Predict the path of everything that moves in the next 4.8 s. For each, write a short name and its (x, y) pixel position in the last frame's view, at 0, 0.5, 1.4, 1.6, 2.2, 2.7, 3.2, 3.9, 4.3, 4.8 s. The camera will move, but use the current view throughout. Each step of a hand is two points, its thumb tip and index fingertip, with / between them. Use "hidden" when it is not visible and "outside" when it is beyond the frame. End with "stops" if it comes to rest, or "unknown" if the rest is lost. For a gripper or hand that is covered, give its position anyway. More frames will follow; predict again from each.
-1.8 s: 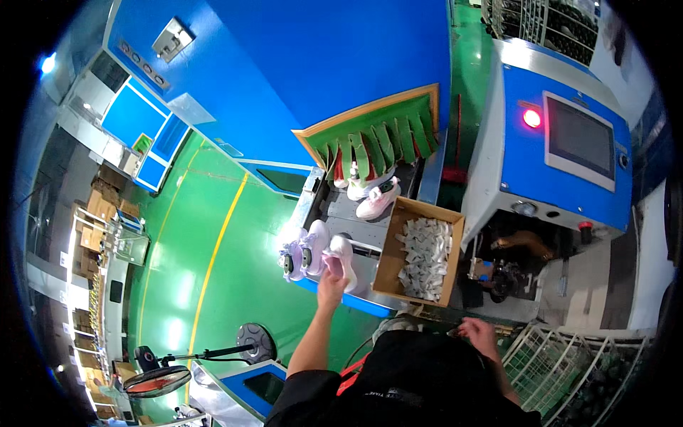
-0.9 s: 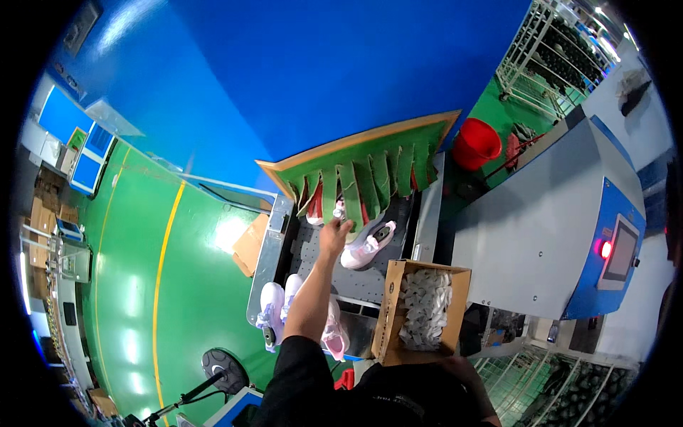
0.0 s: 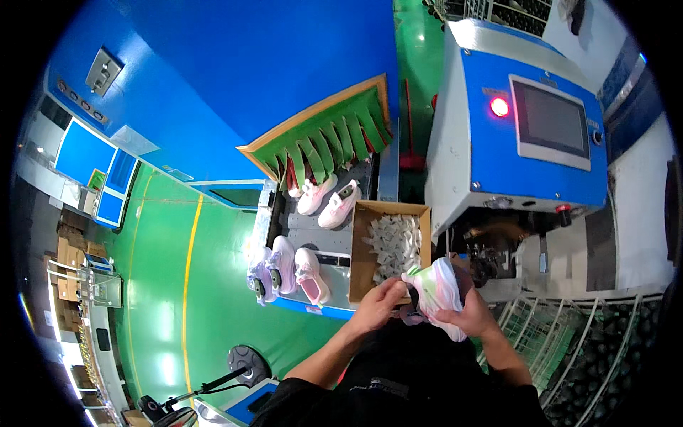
pink and white sneaker: (438, 296) (515, 311) (502, 247) (502, 248) (474, 342) (452, 318) (461, 337) (325, 272) (332, 272) (332, 277)
dark green shoe last: (411, 299) (497, 289) hidden hidden (495, 280) (482, 303) (566, 341) hidden hidden hidden
small white plastic insert: hidden (487, 310) (435, 287) (409, 286) hidden hidden hidden hidden hidden hidden
left hand: (402, 282)/(408, 284) (482, 312)/(477, 307) (436, 288)/(432, 295) (410, 280)/(403, 286) (469, 317)/(471, 335) (436, 292)/(444, 299) (446, 331)/(442, 328) (322, 305)/(321, 297) (348, 300)/(340, 299) (320, 200)/(308, 188)
right hand: (437, 317)/(448, 264) (523, 312)/(517, 292) (495, 265)/(510, 234) (494, 265)/(512, 234) (473, 352)/(493, 320) (483, 328)/(499, 302) (556, 330)/(557, 341) (532, 305)/(534, 301) (502, 217)/(507, 193) (487, 212)/(507, 183)

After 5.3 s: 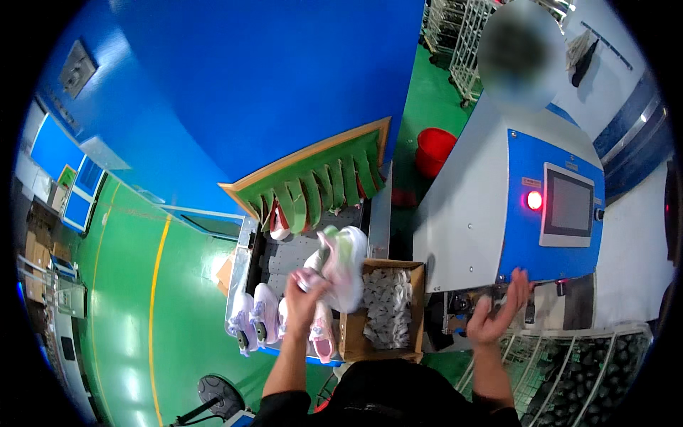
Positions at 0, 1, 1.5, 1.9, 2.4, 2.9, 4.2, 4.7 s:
pink and white sneaker: (322, 331) (322, 331) (322, 331) (322, 331) (322, 331) (322, 331) (322, 331) (310, 310)
pink and white sneaker: (339, 267) (503, 337) (495, 313) (495, 329) (453, 392) (435, 369) (322, 334) (332, 320)
dark green shoe last: hidden hidden hidden hidden (484, 336) (486, 365) hidden hidden
small white plastic insert: hidden (480, 351) (451, 347) hidden hidden hidden hidden hidden
left hand: (327, 284)/(314, 274) (475, 356)/(472, 356) (451, 349)/(447, 353) (420, 341)/(416, 337) (453, 373)/(456, 376) (428, 358)/(425, 359) (318, 357)/(313, 346) (334, 350)/(329, 343)
right hand: (487, 300)/(512, 279) (506, 341)/(523, 316) (488, 319)/(503, 294) (488, 329)/(516, 310) (482, 370)/(494, 357) (480, 380)/(491, 363) (449, 359)/(452, 349) (463, 365)/(457, 362)

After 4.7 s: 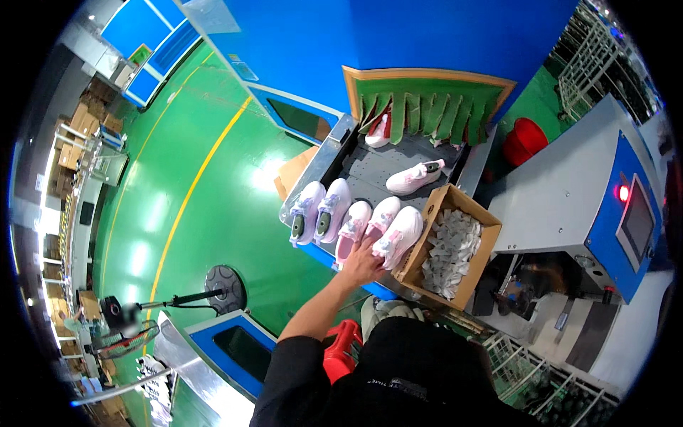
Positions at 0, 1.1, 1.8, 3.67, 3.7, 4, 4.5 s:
pink and white sneaker: (381, 219) outside hidden hidden hidden hidden hidden
pink and white sneaker: (398, 237) (212, 421) hidden hidden hidden hidden hidden
pink and white sneaker: (414, 177) (414, 177) (416, 177) (534, 313) (531, 312) (535, 300) (531, 312)
left hand: (382, 271)/(379, 262) (222, 396)/(223, 397) (419, 185)/(411, 168) (502, 324)/(502, 323) (501, 322)/(501, 322) (488, 315)/(482, 317) (477, 294)/(469, 289)
right hand: (475, 344)/(470, 339) (477, 319)/(477, 306) (584, 267)/(598, 248) (528, 311)/(554, 298) (525, 309)/(553, 294) (528, 298)/(555, 288) (520, 314)/(552, 307)

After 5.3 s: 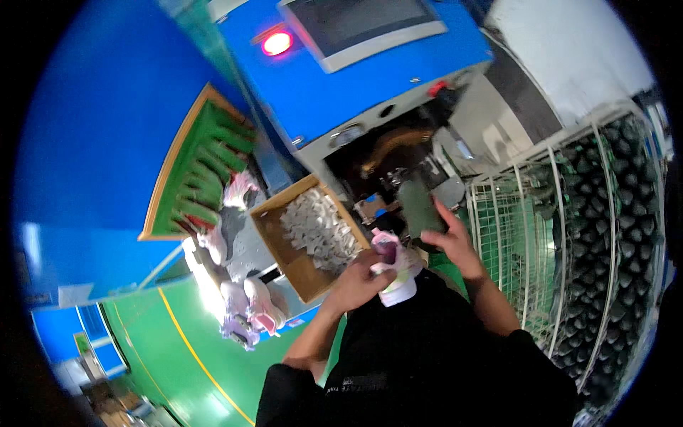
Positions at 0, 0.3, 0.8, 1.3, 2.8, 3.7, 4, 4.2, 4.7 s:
pink and white sneaker: (395, 268) (424, 260) (426, 269) (380, 288) (279, 292) stops
pink and white sneaker: (213, 241) hidden hidden hidden (248, 239) (452, 214) (432, 186) (420, 188) (417, 171)
dark green shoe last: (419, 209) (494, 238) (535, 227) hidden hidden hidden hidden hidden hidden
small white plastic insert: hidden hidden hidden hidden hidden (434, 241) (424, 218) (414, 216) (336, 253)
left hand: (395, 275)/(385, 255) (422, 268)/(415, 262) (429, 272)/(420, 271) (353, 316)/(354, 308) (240, 266)/(232, 258) (430, 249)/(427, 249) (421, 226)/(419, 229) (417, 226)/(418, 228) (340, 248)/(340, 253)
right hand: (425, 229)/(429, 198) (487, 255)/(500, 245) (531, 232)/(537, 235) (538, 230)/(544, 224) (328, 192)/(325, 151) (458, 207)/(451, 181) (427, 188)/(425, 150) (412, 192)/(408, 154) (414, 183)/(412, 145)

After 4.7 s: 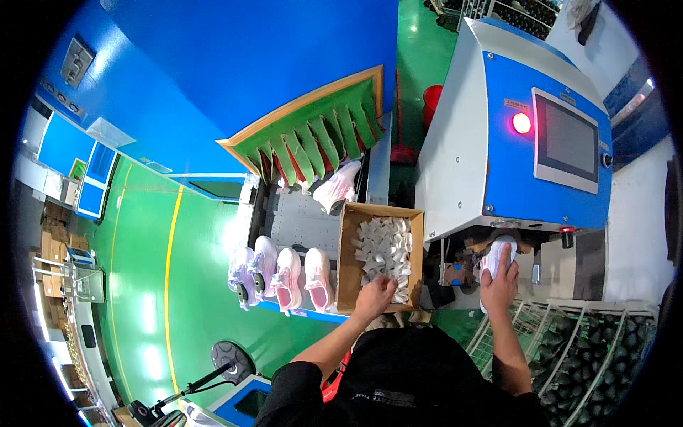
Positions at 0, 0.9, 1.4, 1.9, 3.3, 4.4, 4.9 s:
pink and white sneaker: (318, 279) hidden hidden hidden (305, 338) hidden hidden
pink and white sneaker: (497, 267) (415, 322) (431, 335) (413, 348) (336, 336) hidden hidden
pink and white sneaker: (337, 186) (337, 186) (337, 186) (337, 186) (337, 186) (337, 186) (340, 224)
dark green shoe last: hidden (474, 291) (512, 382) hidden hidden hidden hidden
left hand: (400, 283)/(392, 285) (411, 306)/(412, 307) (430, 343)/(424, 331) (400, 354)/(393, 340) (325, 370)/(324, 358) (314, 322)/(309, 314) (356, 215)/(353, 202)
right hand: (489, 274)/(510, 247) (469, 307)/(484, 286) (501, 383)/(501, 392) (516, 380)/(520, 380) (447, 319)/(450, 306) (444, 297)/(440, 287) (498, 224)/(511, 188)

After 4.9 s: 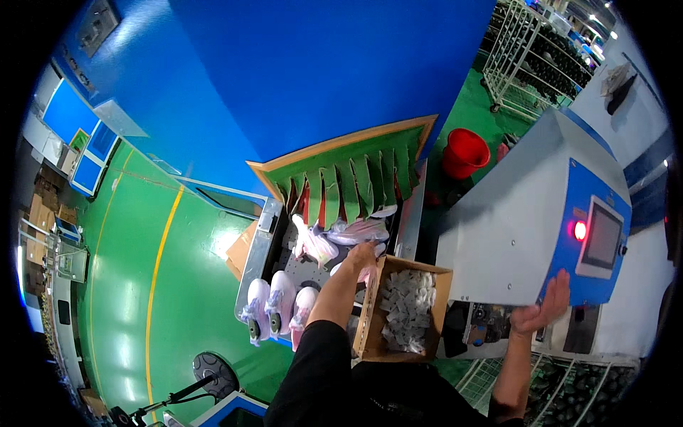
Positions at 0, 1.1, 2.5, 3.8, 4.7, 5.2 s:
pink and white sneaker: (361, 265) (444, 370) (523, 349) (475, 399) (485, 407) (496, 413)
dark green shoe last: hidden (427, 359) hidden (495, 342) (479, 426) outside
left hand: (377, 257)/(375, 242) (411, 355)/(420, 350) (487, 366)/(486, 360) (470, 373)/(470, 384) (472, 404)/(465, 393) (482, 411)/(478, 399)
right hand: (539, 306)/(555, 277) (430, 375)/(466, 324) (517, 349)/(537, 323) (485, 395)/(501, 374) outside outside

